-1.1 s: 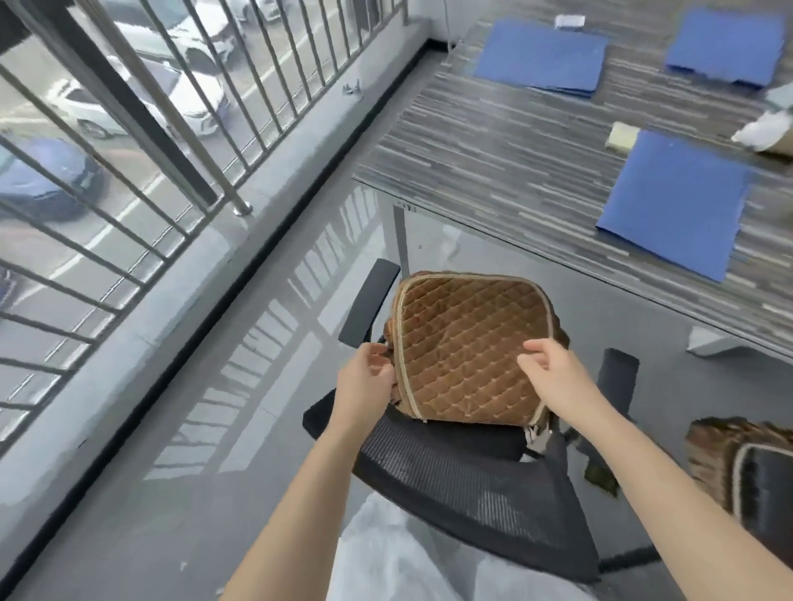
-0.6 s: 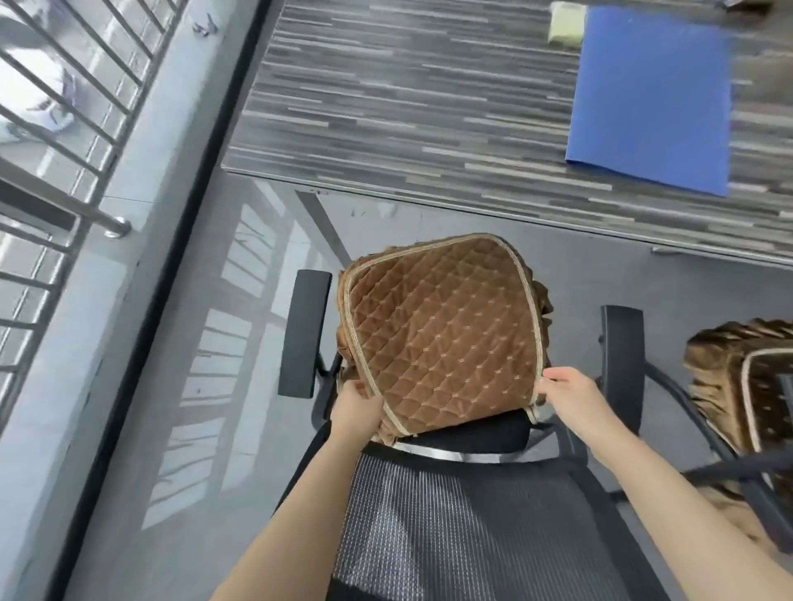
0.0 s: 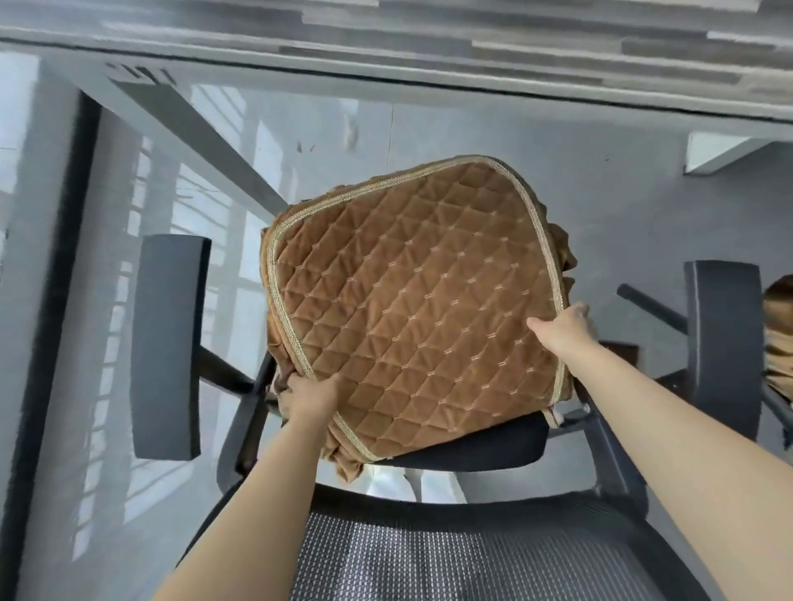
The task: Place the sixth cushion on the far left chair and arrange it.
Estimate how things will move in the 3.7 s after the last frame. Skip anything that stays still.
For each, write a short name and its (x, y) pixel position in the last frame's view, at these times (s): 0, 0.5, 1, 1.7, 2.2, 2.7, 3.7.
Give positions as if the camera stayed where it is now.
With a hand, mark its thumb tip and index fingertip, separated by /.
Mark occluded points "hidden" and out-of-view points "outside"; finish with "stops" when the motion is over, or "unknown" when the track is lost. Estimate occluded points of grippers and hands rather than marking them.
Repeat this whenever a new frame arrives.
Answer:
brown quilted seat cushion: (415, 310) (422, 330) (423, 354) (427, 352) (432, 353) (427, 348) (433, 353)
left hand: (347, 367)/(296, 379) (316, 383)/(280, 375) (299, 405)/(284, 389) (314, 285)/(289, 296) (307, 292)/(287, 292) (293, 285)/(277, 290) (332, 345)/(301, 320)
right hand: (532, 317)/(573, 315) (539, 360)/(575, 348) (536, 408)/(579, 371) (538, 246)/(566, 247) (566, 267)/(577, 255) (556, 259)/(569, 242) (529, 301)/(570, 281)

